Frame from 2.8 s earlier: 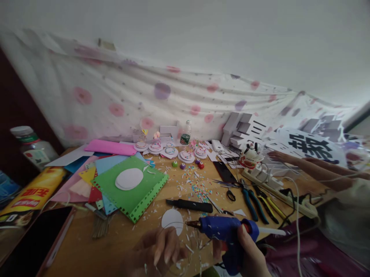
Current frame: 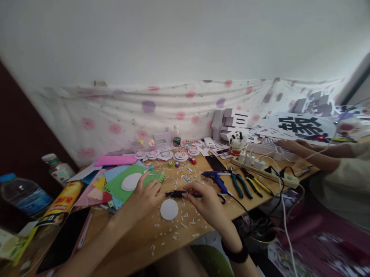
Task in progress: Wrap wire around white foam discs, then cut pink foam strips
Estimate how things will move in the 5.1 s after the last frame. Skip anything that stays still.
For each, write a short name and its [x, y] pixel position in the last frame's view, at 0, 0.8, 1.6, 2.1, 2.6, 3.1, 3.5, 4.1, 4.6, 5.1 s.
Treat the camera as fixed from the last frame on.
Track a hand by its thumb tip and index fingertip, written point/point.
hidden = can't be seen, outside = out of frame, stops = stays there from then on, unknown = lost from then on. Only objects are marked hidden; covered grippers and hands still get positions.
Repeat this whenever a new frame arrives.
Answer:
thin looped metal wire: hidden [171, 201] [173, 202] [172, 203] [172, 203] [172, 204] [172, 204] [173, 208] stops
left hand: [156, 191]/[159, 197] [164, 198]/[165, 203] [151, 207]/[154, 199] [159, 219]/[158, 200] [161, 224]/[154, 194] [162, 221]/[157, 197] [158, 218]/[156, 200] [158, 220]/[153, 194] [151, 216]/[153, 199] [151, 210]/[149, 197]
right hand: [186, 193]/[184, 192] [176, 203]/[172, 208] [177, 210]/[173, 214] [177, 209]/[173, 213] [178, 211]/[172, 211] [179, 212]/[172, 213] [179, 211]/[172, 211] [179, 213]/[179, 204] [178, 213]/[180, 213] [178, 213]/[179, 209]

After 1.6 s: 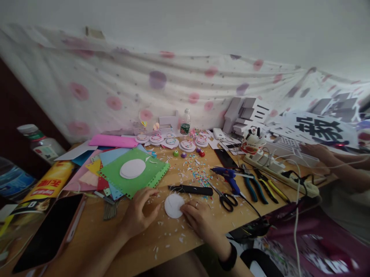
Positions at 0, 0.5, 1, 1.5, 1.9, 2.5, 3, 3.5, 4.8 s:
white foam disc: [175, 205] [175, 205] [175, 205] [175, 205] [175, 205] [175, 205] [174, 208] [174, 208] [187, 200]
thin looped metal wire: [180, 199] [179, 199] [179, 199] [179, 200] [179, 200] [179, 204] [178, 205] [179, 205] [197, 201]
left hand: [156, 203]/[159, 194] [163, 215]/[163, 195] [164, 219]/[158, 187] [166, 217]/[162, 191] [162, 214]/[161, 195] [161, 216]/[157, 187] [154, 210]/[156, 190] [154, 204]/[151, 188] [162, 204]/[161, 192]
right hand: [184, 208]/[179, 212] [185, 208]/[180, 211] [186, 209]/[179, 208] [186, 210]/[178, 210] [186, 209]/[178, 208] [185, 210]/[185, 200] [184, 209]/[186, 210] [183, 209]/[184, 205] [194, 201]/[201, 203]

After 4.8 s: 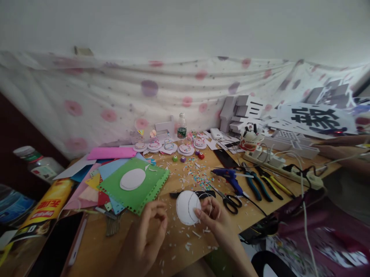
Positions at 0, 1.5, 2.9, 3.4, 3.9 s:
white foam disc: [188, 208] [241, 189] [182, 212] [186, 211] [192, 211]
thin looped metal wire: [199, 207] [251, 195] [189, 220] [194, 219] [200, 218]
right hand: [196, 208]/[204, 209] [247, 195]/[251, 200] [191, 211]/[195, 211] unknown

